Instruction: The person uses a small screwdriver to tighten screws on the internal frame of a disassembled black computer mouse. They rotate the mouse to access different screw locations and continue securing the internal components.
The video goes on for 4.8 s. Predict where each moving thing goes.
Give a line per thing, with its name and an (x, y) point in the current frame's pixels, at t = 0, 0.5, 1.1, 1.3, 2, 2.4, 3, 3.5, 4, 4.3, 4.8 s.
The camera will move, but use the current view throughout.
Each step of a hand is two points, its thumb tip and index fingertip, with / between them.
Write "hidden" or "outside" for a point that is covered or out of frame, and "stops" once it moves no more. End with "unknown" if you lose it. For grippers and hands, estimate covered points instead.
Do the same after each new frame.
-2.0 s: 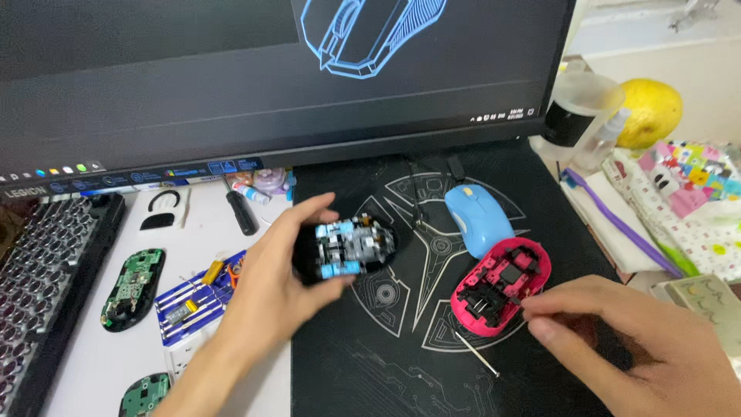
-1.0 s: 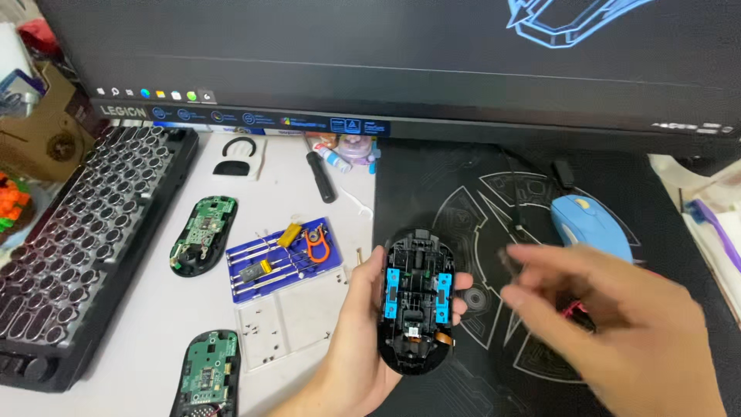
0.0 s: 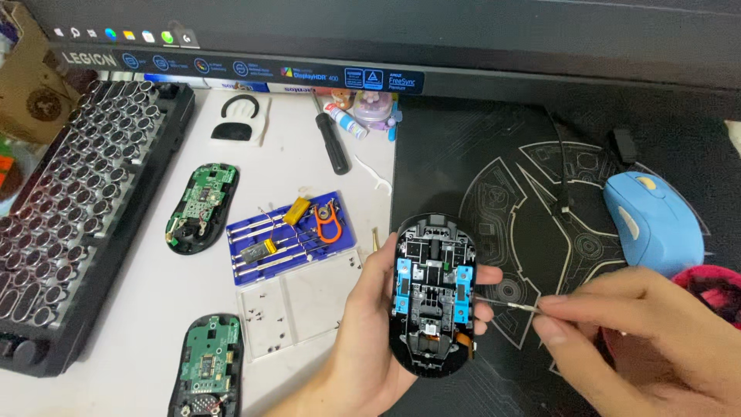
black mouse shell with blue inner parts: (433, 295) (441, 295) (446, 293) (450, 295) (458, 298) (456, 295) stops
small silver screwdriver: (535, 309) (551, 298) (525, 319) (517, 319) (517, 317) (517, 314) (509, 310) hidden hidden hidden (515, 308)
left hand: (397, 236)/(472, 254) (403, 236)/(483, 254) (404, 236)/(480, 250) (408, 236)/(483, 252) (416, 241)/(493, 259) (412, 243)/(486, 253) (403, 243)/(483, 257) (408, 244)/(489, 256) (409, 243)/(495, 262) (413, 244)/(500, 263) (407, 242)/(488, 257)
right hand: (535, 322)/(538, 299) (551, 326)/(546, 284) (527, 314)/(500, 297) (517, 314)/(492, 301) (521, 318)/(494, 309) (516, 313)/(498, 308) (510, 308)/(496, 309) (512, 323)/(488, 306) (504, 317)/(473, 298) (517, 318)/(484, 299) (519, 307)/(502, 294)

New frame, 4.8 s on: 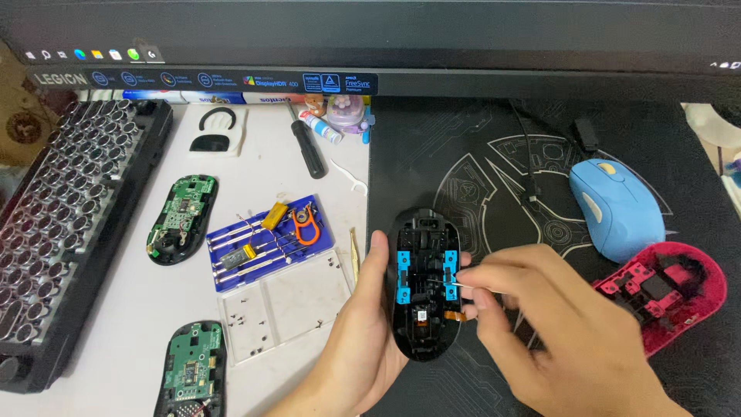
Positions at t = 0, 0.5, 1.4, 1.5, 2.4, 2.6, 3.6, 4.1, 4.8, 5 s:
black mouse shell with blue inner parts: (425, 284) (412, 285) (422, 284) (423, 283) (430, 287) (441, 288) (419, 290) (404, 282) (403, 281) (396, 281)
small silver screwdriver: (477, 288) (511, 288) (470, 295) (468, 295) hidden hidden (500, 311) (505, 298) (514, 291) (517, 282)
left hand: (379, 237)/(458, 246) (369, 230)/(456, 249) (377, 233)/(455, 248) (379, 234)/(455, 247) (387, 245)/(465, 255) (397, 242)/(469, 245) (375, 240)/(467, 264) (361, 229)/(447, 243) (361, 228)/(442, 242) (353, 233)/(422, 236)
right hand: (482, 288)/(465, 277) (514, 296)/(497, 287) (469, 298)/(454, 291) (469, 297)/(452, 289) (462, 296)/(497, 323) (461, 302)/(512, 329) (487, 308)/(493, 330) (514, 290)/(515, 319) (522, 284)/(524, 310) (513, 279)/(512, 279)

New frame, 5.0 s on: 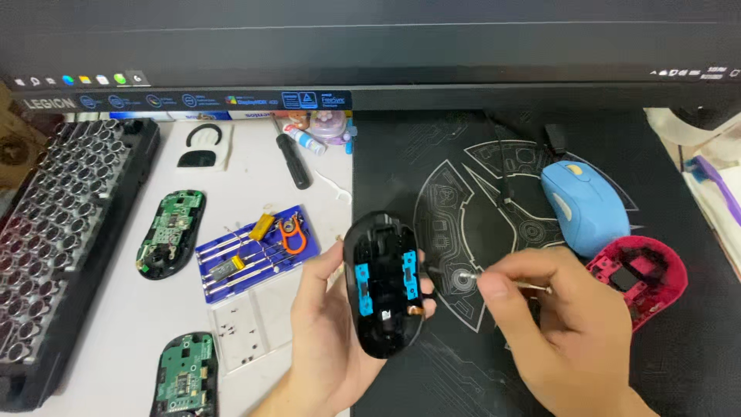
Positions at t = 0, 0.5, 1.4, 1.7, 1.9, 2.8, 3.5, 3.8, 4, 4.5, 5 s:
black mouse shell with blue inner parts: (384, 285) (369, 294) (371, 297) (370, 297) (380, 292) (317, 376) (328, 365) (333, 365) (330, 366) (319, 363) (326, 371)
small silver screwdriver: (498, 280) (478, 287) (466, 276) (465, 278) (464, 279) (461, 285) (461, 285) (461, 285) (461, 285) (461, 285) (482, 273)
left hand: (341, 241)/(408, 241) (332, 244)/(402, 238) (338, 246)/(403, 243) (335, 247)/(411, 240) (314, 240)/(396, 232) (241, 345)/(329, 311) (284, 344)/(330, 308) (288, 344)/(335, 311) (284, 344)/(331, 310) (315, 387)/(318, 311) (280, 360)/(327, 300)
right hand: (493, 278)/(493, 278) (463, 285)/(464, 287) (453, 283)/(442, 275) (451, 288)/(441, 271) (434, 303)/(419, 275) (412, 355)/(408, 350) (390, 364)/(386, 365) (393, 375)/(391, 374) (395, 366)/(389, 381) (444, 314)/(440, 306) (450, 292)/(451, 283)

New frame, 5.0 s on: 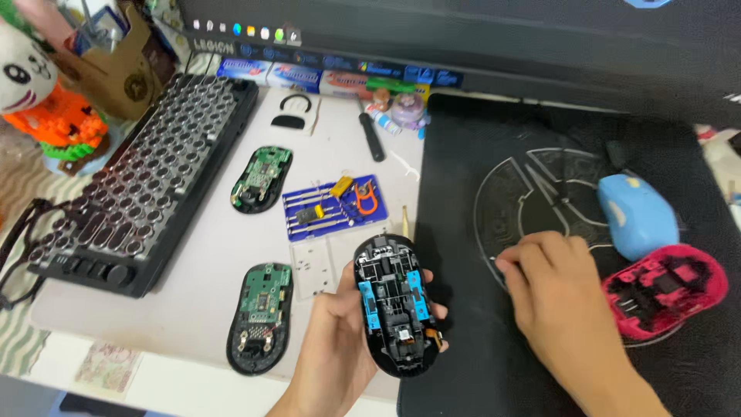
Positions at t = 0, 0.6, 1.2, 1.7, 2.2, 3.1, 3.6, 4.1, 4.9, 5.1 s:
black mouse shell with blue inner parts: (395, 305) (468, 225) (491, 238) (496, 236) (493, 234) (473, 226) (475, 230) stops
small silver screwdriver: (538, 251) (580, 232) (529, 242) (524, 237) (525, 238) (533, 238) (526, 245) (523, 257) (500, 258) (499, 253)
left hand: (362, 284)/(399, 250) (442, 203)/(474, 200) (461, 228)/(489, 195) (469, 228)/(491, 190) (471, 230)/(484, 190) (475, 229)/(479, 183) (472, 232)/(462, 188) (468, 235)/(466, 192) (473, 234)/(471, 193) (470, 239)/(471, 197)
right hand: (503, 266)/(504, 260) (560, 235)/(561, 232) (518, 237)/(514, 231) (518, 234)/(515, 226) (523, 236)/(513, 224) (531, 230)/(510, 267) (525, 236)/(502, 259) (524, 254)/(503, 257) (518, 261)/(501, 253) (526, 257)/(500, 246)

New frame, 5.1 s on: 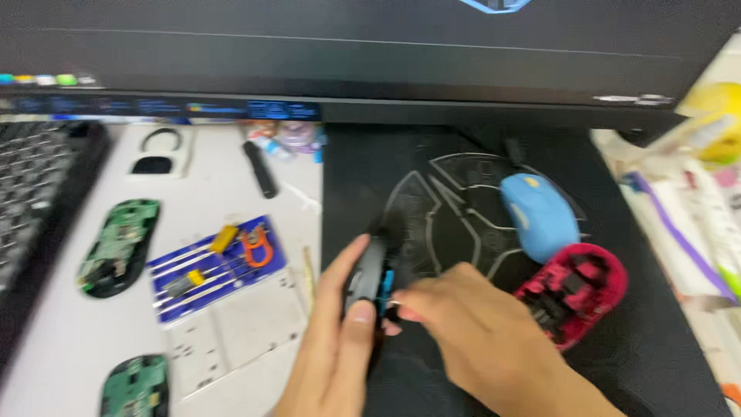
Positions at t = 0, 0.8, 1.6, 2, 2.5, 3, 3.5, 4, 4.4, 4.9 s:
black mouse shell with blue inner parts: (373, 284) (371, 288) (366, 291) (362, 291) (357, 289) (388, 314) (385, 306) (387, 318) (387, 331) (387, 317)
small silver screwdriver: (399, 305) (391, 304) (387, 303) (380, 305) (396, 310) (412, 316) (429, 322) (447, 295) (462, 274) (481, 246)
left hand: (361, 300)/(365, 239) (368, 302)/(376, 236) (363, 301)/(374, 237) (350, 306)/(366, 245) (349, 301)/(363, 242) (374, 321)/(400, 257) (375, 333)/(381, 254) (370, 320)/(384, 255) (366, 297)/(408, 261) (361, 284)/(402, 264)
right hand: (428, 306)/(398, 299) (398, 306)/(376, 326) (398, 304)/(384, 310) (402, 317)/(385, 307) (385, 309)/(368, 305) (414, 353)/(413, 323) (433, 306)/(416, 293) (437, 340)/(416, 342) (401, 328)/(404, 328) (455, 255)/(442, 238)

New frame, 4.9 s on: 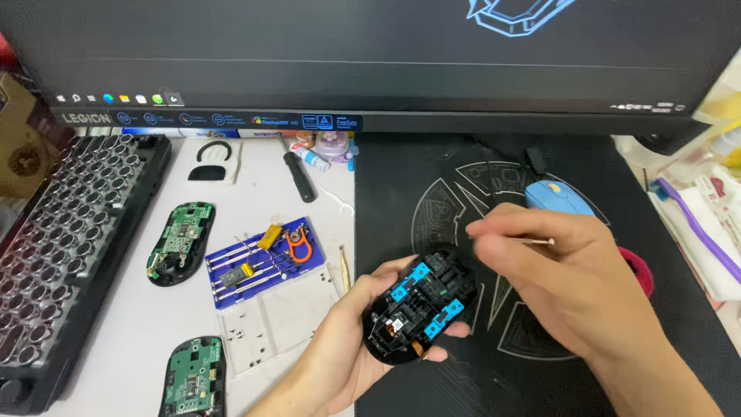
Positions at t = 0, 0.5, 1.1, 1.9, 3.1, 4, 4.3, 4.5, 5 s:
black mouse shell with blue inner parts: (420, 306) (421, 301) (427, 306) (434, 309) (433, 309) (434, 311) (435, 314) (431, 314) (418, 303)
small silver screwdriver: (509, 239) (477, 273) (463, 275) (465, 286) (469, 280) (469, 284) (457, 285) (459, 279) (451, 269)
left hand: (397, 274)/(433, 258) (404, 291)/(437, 264) (414, 303)/(436, 265) (418, 305)/(442, 265) (418, 305)/(443, 269) (422, 303)/(440, 267) (427, 304)/(445, 272) (422, 300)/(443, 269) (403, 292)/(429, 261)
right hand: (485, 246)/(473, 231) (462, 268)/(451, 269) (450, 272)/(440, 271) (469, 290)/(451, 280) (460, 283)/(446, 282) (458, 288)/(454, 285) (457, 292)/(436, 289) (449, 292)/(437, 291) (442, 278)/(419, 269)

